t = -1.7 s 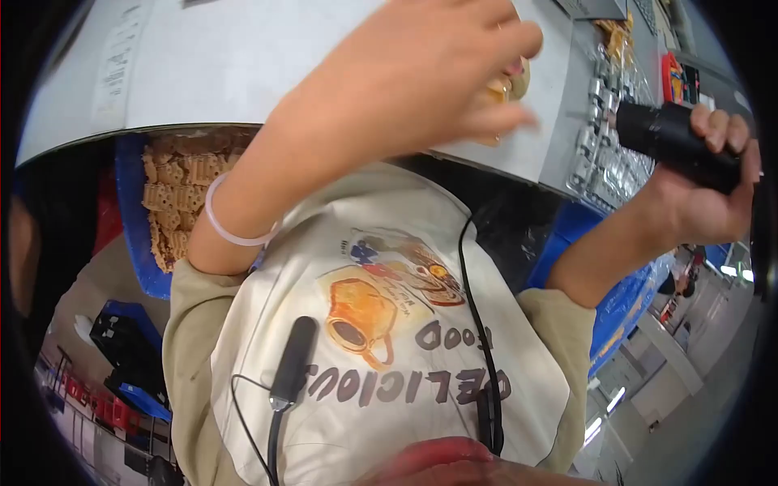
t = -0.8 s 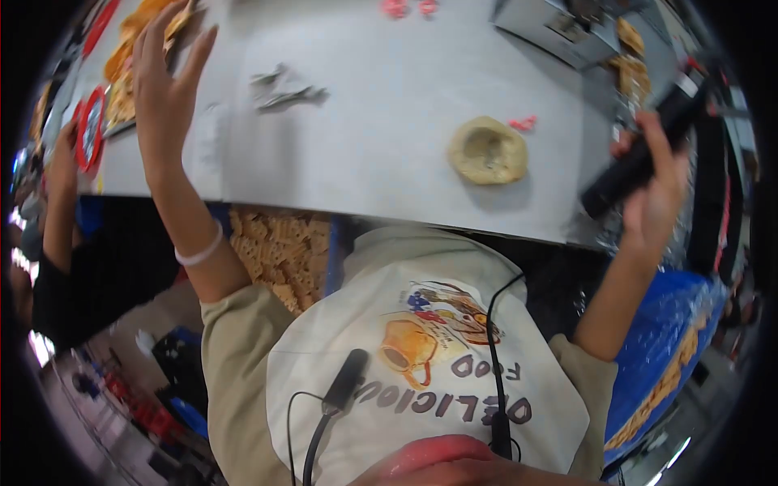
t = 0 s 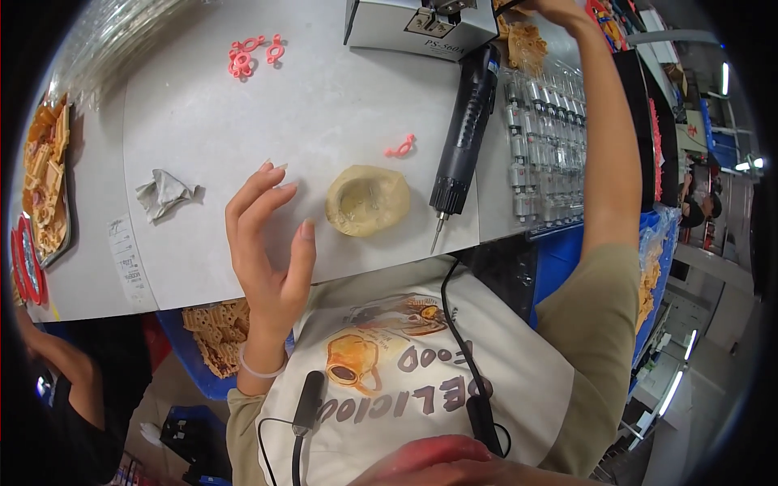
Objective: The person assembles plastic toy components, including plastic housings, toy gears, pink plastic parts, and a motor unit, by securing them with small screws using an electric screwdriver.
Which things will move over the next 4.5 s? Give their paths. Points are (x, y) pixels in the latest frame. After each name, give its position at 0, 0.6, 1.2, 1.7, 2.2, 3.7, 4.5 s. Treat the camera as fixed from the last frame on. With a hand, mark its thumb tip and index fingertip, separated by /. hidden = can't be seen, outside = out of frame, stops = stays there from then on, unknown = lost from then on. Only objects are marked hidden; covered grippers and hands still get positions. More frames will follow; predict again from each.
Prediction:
beige plastic toy housing: hidden (572, 85) (356, 233) (364, 226) (357, 225) (373, 242) (380, 236)
left hand: (304, 226)/(291, 186) (297, 232)/(292, 200) (397, 274)/(383, 183) (393, 256)/(379, 178) (388, 262)/(371, 178) (395, 274)/(382, 177) (383, 249)/(371, 183)
right hand: (523, 3)/outside (581, 48)/(605, 20) (390, 176)/(369, 129) (592, 116)/(588, 97) (602, 99)/(598, 82) (392, 212)/(374, 189) (409, 164)/(411, 144)

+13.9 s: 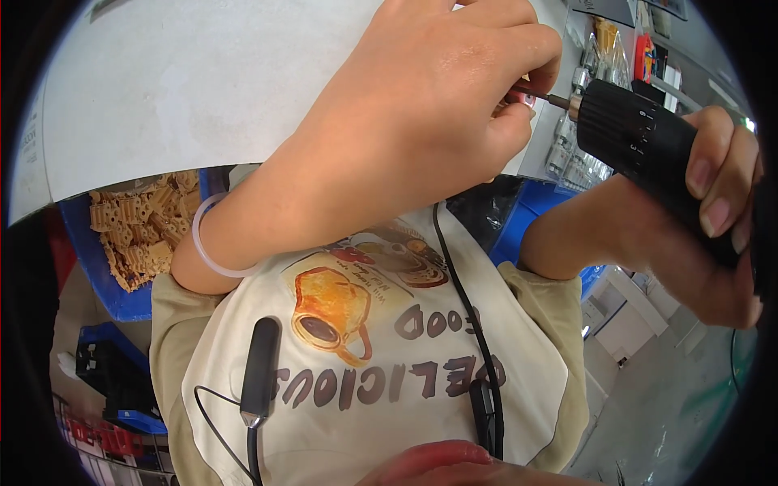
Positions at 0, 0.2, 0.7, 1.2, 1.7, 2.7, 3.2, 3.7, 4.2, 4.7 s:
black electric screwdriver: (663, 152) (646, 155) (681, 180) (595, 89) (557, 74) stops
beige plastic toy housing: hidden hidden hidden hidden hidden hidden outside (543, 13) (447, 92) (407, 89)
pink plastic ring bracket: (520, 94) (519, 95) (503, 74) (499, 78) hidden hidden hidden hidden hidden hidden
left hand: (527, 117)/(522, 69) (536, 122)/(525, 73) (519, 95)/(512, 62) (464, 145)/(511, 74) unknown

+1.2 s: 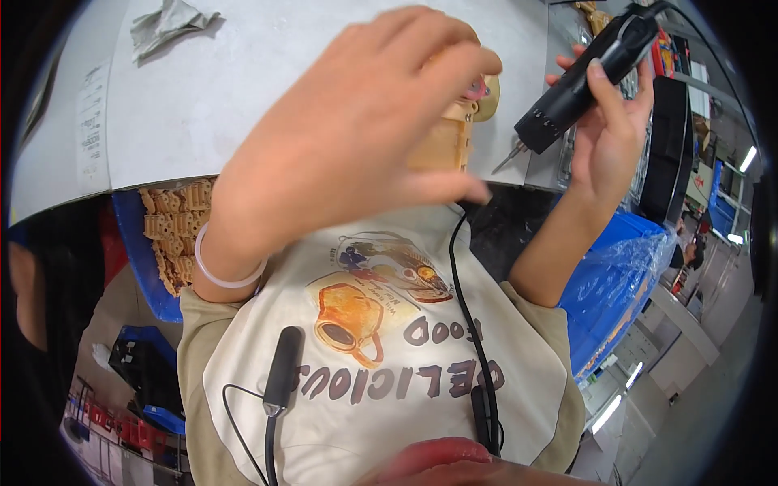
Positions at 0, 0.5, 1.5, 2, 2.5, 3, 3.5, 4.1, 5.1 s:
black electric screwdriver: (586, 83) (548, 77) stops
beige plastic toy housing: hidden hidden hidden (571, 9) (542, 26) (433, 107) (405, 112) (416, 121) (436, 118)
right hand: (590, 62)/(624, 47) (560, 93)/(606, 60) (637, 114)/(654, 89) (572, 11)/(582, 18) unknown

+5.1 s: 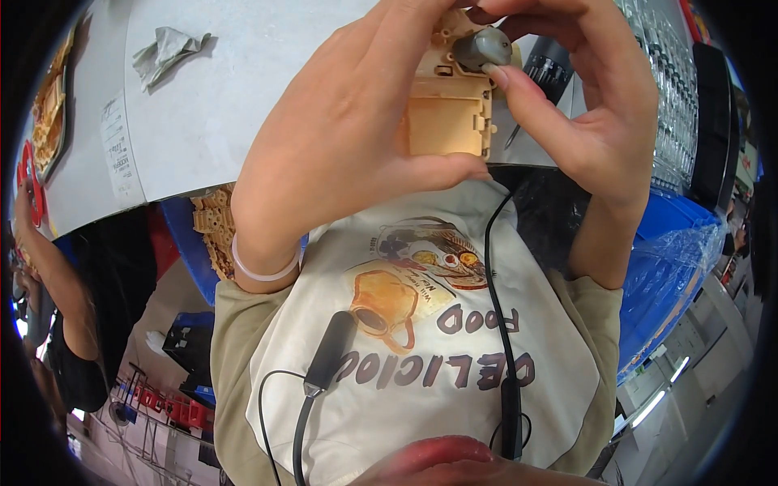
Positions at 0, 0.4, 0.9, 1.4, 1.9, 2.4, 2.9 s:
beige plastic toy housing: (450, 91) (455, 101) (473, 110) (480, 118) (493, 115) (462, 99) (455, 104)
small silver motor: (483, 50) (477, 63) (490, 66) (485, 65) (479, 64) (475, 64) (484, 58)
pink plastic ring bracket: hidden hidden hidden outside (538, 45) (476, 50) (483, 55)
left hand: (464, 164)/outside (465, 160)/outside (469, 161)/outside (488, 139)/(480, 20) (490, 138)/(483, 42) (499, 133)/outside (509, 141)/outside
right hand: (512, 68)/(486, 9) (511, 82)/(493, 57) outside outside (542, 59)/(541, 42) (486, 60)/(487, 38) (492, 59)/(517, 26)

